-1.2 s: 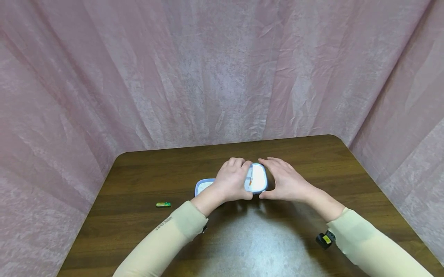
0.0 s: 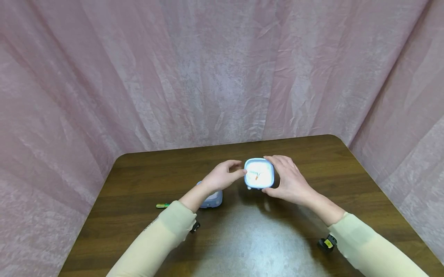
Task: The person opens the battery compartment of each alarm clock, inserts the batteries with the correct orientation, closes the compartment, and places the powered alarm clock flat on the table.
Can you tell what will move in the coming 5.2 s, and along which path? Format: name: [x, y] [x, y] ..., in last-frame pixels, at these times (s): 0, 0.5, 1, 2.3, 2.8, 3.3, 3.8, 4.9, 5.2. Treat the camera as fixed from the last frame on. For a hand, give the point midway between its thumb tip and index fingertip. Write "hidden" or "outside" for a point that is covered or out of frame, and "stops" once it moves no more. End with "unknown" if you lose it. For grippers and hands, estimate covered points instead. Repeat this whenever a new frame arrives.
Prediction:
blue alarm clock: [259, 174] [256, 174] [255, 174] [255, 176] [259, 181] [262, 187] [263, 189] [262, 189] [260, 185]
left hand: [242, 166] [243, 172] [242, 172] [242, 173] [245, 180] [249, 190] [249, 192] [248, 189] [243, 178]
right hand: [261, 174] [259, 174] [258, 173] [265, 170] [268, 175] [269, 181] [269, 183] [270, 181] [271, 179]

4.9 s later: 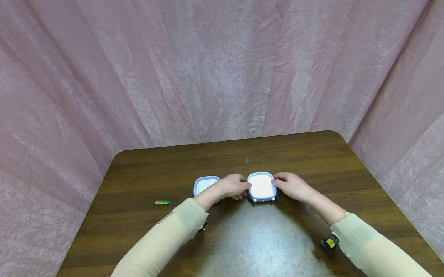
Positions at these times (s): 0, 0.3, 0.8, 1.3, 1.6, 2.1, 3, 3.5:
left hand: [248, 186] [243, 175] [229, 168] [209, 177] [201, 182] [195, 183] [199, 185] [201, 186]
right hand: [269, 178] [270, 176] [272, 167] [259, 170] [250, 175] [223, 182] [209, 185] [208, 185]

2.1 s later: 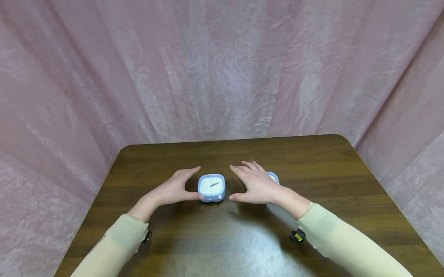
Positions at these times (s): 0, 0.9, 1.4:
right hand: [228, 180] [213, 183] [213, 183]

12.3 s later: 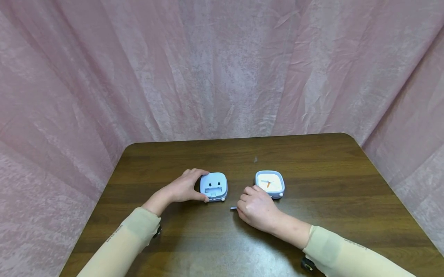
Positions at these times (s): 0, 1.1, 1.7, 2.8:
right hand: [238, 207] [239, 212] [230, 183] [216, 183]

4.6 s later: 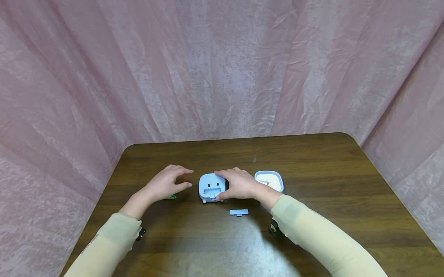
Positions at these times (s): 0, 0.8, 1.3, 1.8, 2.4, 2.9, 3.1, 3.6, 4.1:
green and yellow battery: [171, 197] [171, 197] [170, 196] [171, 196] [171, 196] [172, 196] [173, 196] [177, 189] [189, 183]
left hand: [191, 178] [174, 195] [173, 197] [175, 197] [174, 198] [175, 198] [174, 199] [179, 192] [191, 183]

